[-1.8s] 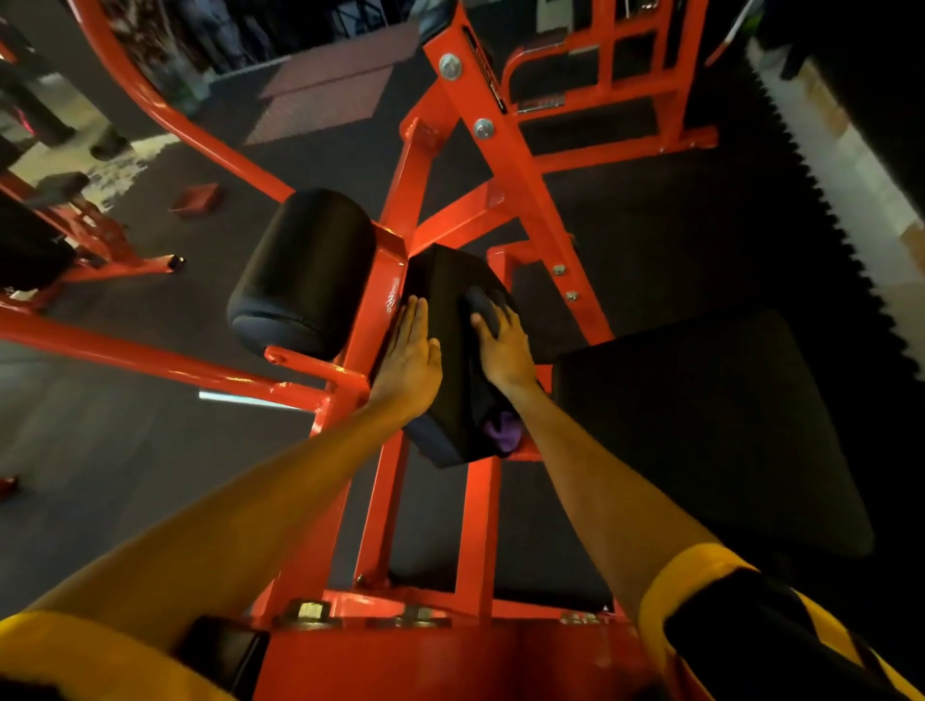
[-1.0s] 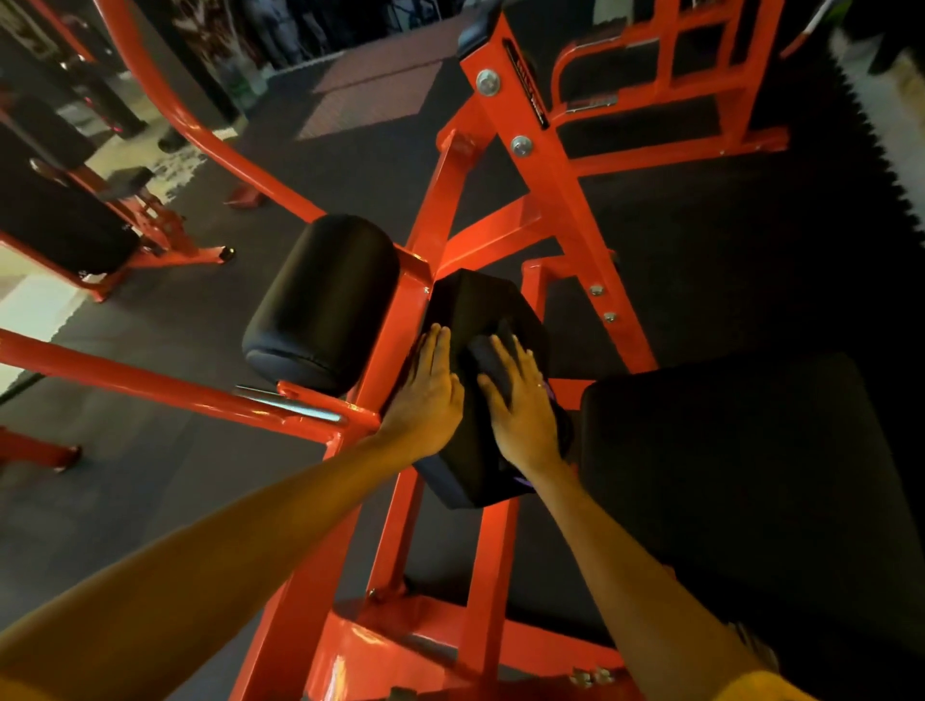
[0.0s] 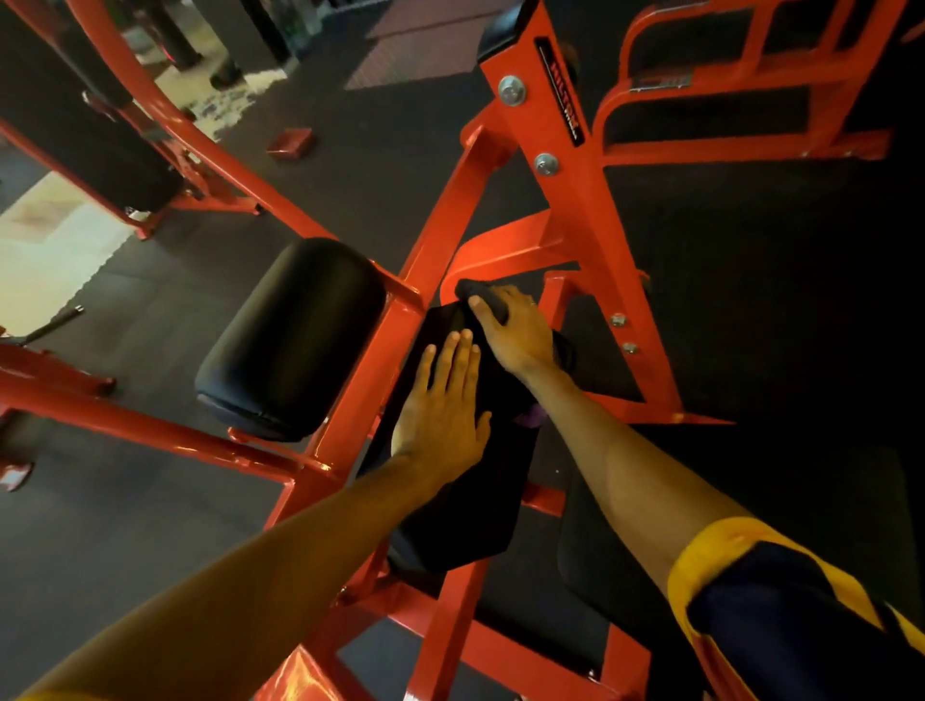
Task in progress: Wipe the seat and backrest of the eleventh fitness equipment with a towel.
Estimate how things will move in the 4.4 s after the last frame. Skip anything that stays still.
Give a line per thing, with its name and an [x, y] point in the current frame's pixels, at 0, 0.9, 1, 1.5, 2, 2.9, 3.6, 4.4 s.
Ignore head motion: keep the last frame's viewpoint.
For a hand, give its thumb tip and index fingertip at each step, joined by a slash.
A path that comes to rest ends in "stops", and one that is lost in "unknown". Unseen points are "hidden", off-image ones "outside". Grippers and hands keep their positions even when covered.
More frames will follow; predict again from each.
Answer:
dark navy towel with purple inner side: [515, 354] [538, 385] [535, 387] [531, 418] [524, 461] [491, 538] [451, 547] [490, 516]
left hand: [489, 401]/[466, 338] [488, 400]/[467, 337] [488, 401]/[467, 338] [482, 397]/[471, 339] [476, 394]/[468, 339] [452, 461]/[467, 405] [452, 462]/[467, 406] [475, 427]/[485, 380]
right hand: [474, 298]/[479, 299] [535, 333]/[538, 332] [541, 333]/[543, 337] [532, 362]/[543, 350] [525, 396]/[535, 378] [520, 484]/[532, 473] [464, 530]/[503, 533] [492, 477]/[524, 451]

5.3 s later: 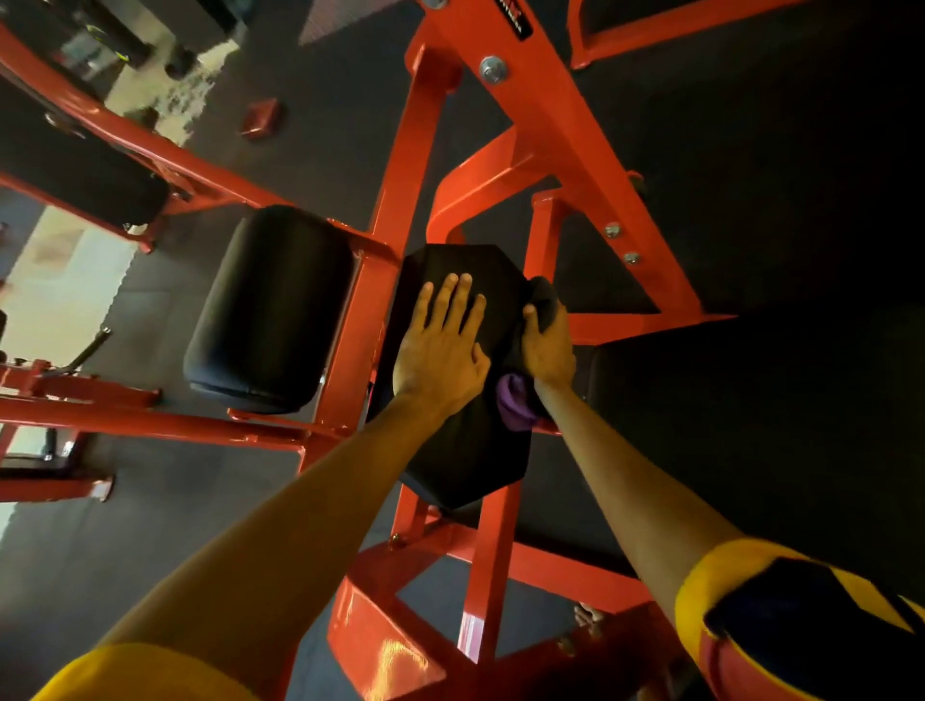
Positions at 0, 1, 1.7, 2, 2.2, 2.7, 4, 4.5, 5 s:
dark navy towel with purple inner side: [526, 358] [514, 291] [474, 270] [429, 306] [451, 303] [422, 369] outside hidden hidden
left hand: [477, 342]/[474, 287] [478, 332]/[473, 280] [415, 373]/[380, 355] [396, 400]/[376, 388] [400, 426]/[372, 412] [402, 451]/[364, 429] outside unknown
right hand: [525, 311]/[538, 304] [471, 229]/[489, 222] [419, 295]/[412, 262] [401, 366]/[389, 341] [385, 334]/[398, 313] [359, 408]/[370, 388] outside/[788, 638] unknown

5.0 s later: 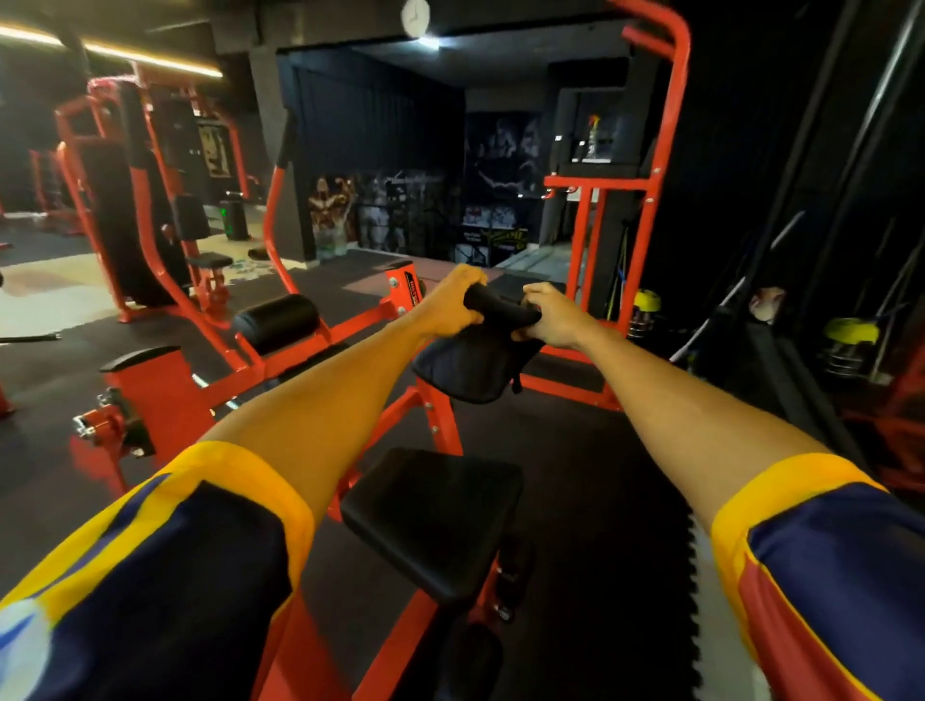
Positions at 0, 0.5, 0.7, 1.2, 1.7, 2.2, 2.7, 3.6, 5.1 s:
dark navy towel with purple inner side: [477, 344] [517, 360] [550, 368] [634, 378] [703, 387] [727, 388] [724, 342] [724, 262] [544, 214]
left hand: [472, 324]/[477, 291] [510, 315]/[501, 285] [535, 317]/[523, 295] [613, 319]/[611, 299] [678, 334]/[675, 314] [713, 342]/[707, 323] [710, 310]/[704, 296] [706, 242]/[706, 232] [528, 200]/[528, 197]
right hand: [513, 344]/[521, 324] [567, 349]/[578, 329] [600, 356]/[611, 333] [694, 364]/[709, 344] [759, 369]/[775, 352] [776, 380]/[785, 364] [761, 335]/[770, 322] [749, 250]/[751, 240] [551, 205]/[551, 200]

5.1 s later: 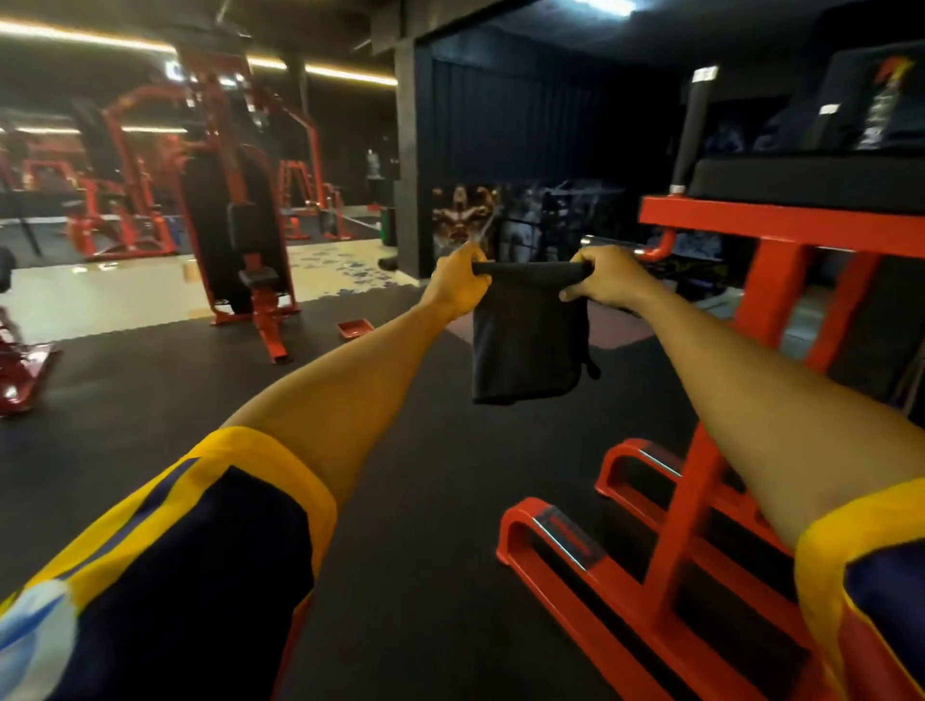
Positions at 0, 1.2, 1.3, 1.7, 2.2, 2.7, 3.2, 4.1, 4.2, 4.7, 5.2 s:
dark navy towel with purple inner side: [529, 331] [364, 257] [360, 255] [356, 230] [370, 230] [369, 235] [362, 239] [346, 262] stops
left hand: [479, 280]/[478, 271] [335, 233]/[339, 225] [333, 232]/[336, 225] [334, 212]/[336, 206] [349, 218]/[352, 214] [352, 223]/[356, 223] [349, 231]/[350, 231] [338, 260]/[336, 257] [336, 260]/[336, 255] [339, 265]/[340, 264] [340, 264]/[342, 263]
right hand: [560, 303]/[567, 285] [378, 242]/[378, 232] [374, 240]/[374, 231] [370, 220]/[370, 214] [379, 216]/[378, 211] [374, 226]/[373, 222] [368, 231]/[366, 229] [354, 260]/[353, 258] [353, 261]/[352, 260] stops

